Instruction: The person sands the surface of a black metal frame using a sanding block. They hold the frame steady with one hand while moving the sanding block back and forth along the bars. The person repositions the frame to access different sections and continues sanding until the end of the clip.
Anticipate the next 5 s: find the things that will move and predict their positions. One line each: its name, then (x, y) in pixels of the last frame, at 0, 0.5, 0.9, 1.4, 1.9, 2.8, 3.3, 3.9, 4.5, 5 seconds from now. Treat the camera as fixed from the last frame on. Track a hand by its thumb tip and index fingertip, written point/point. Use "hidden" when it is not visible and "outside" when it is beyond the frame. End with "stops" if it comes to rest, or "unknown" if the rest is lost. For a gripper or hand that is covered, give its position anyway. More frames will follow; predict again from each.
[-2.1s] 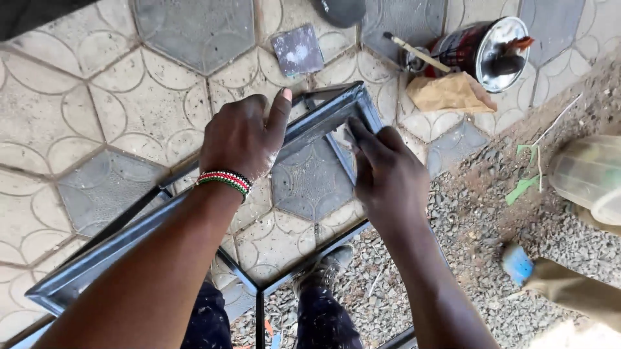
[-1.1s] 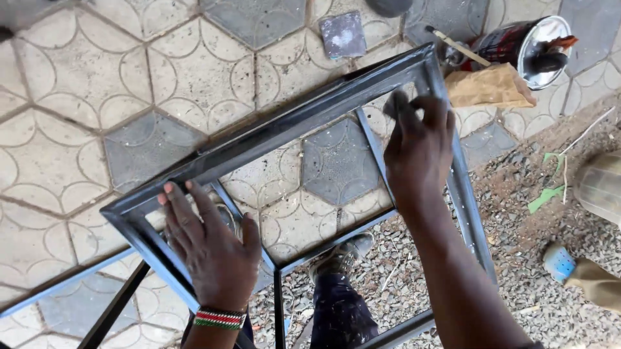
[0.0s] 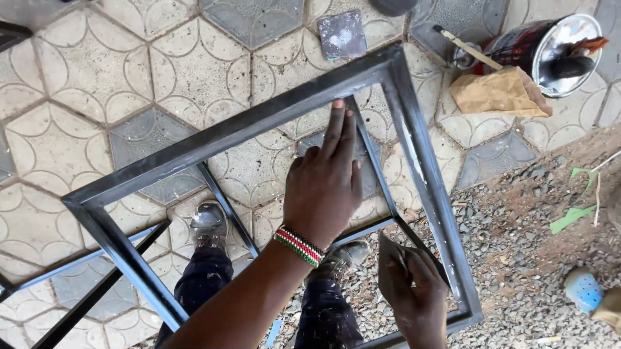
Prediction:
black metal frame: (238, 126) (238, 126) (241, 130) (238, 140) (247, 140) (234, 139) (154, 167) (159, 170) (166, 164) (97, 188)
dark gray sandpaper: (392, 260) (385, 238) (347, 140) (277, 154) (348, 152) (300, 170) (249, 207) (202, 222) (147, 239) (142, 227)
left hand: (361, 158)/(353, 112) (318, 213)/(317, 191) (248, 187)/(257, 180) (196, 184)/(217, 182) (190, 187)/(212, 177) (179, 201)/(185, 194) (92, 236)/(91, 224) (115, 243)/(128, 232) (124, 237)/(136, 214) (81, 248)/(83, 236)
right hand: (391, 264)/(390, 263) (388, 224)/(388, 214) (373, 126)/(383, 117) (306, 135)/(315, 138) (328, 147)/(334, 155) (283, 180)/(296, 199) (246, 198)/(240, 196) (150, 245)/(164, 246) (145, 235)/(146, 234) (145, 235)/(138, 223)

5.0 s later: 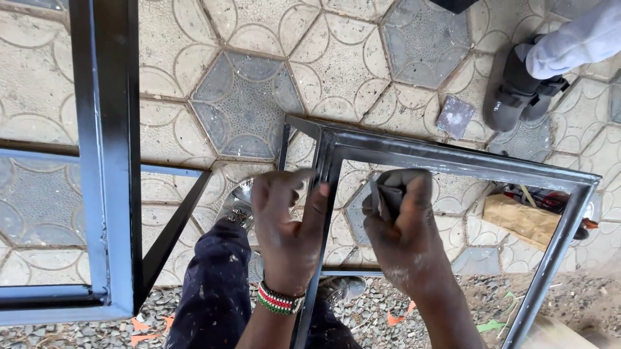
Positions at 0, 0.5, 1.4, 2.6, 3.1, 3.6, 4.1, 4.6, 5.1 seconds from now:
dark gray sandpaper: (383, 200) (377, 239) (359, 157) (381, 175) (370, 198) (348, 197) (352, 184) (393, 197) (352, 179)
left hand: (329, 189)/(315, 173) (364, 218)/(370, 210) (307, 173)/(327, 195) (313, 175)/(299, 208) (306, 177)/(316, 200) (300, 175)/(321, 195) (303, 173)/(324, 198) (303, 173)/(319, 201) (309, 174)/(322, 196)
right hand: (376, 208)/(382, 194) (359, 250)/(373, 207) (365, 157)/(357, 152) (384, 181)/(377, 168) (375, 170)/(379, 162) (350, 163)/(362, 168) (348, 159)/(361, 168) (394, 161)/(401, 174) (364, 165)/(368, 171)

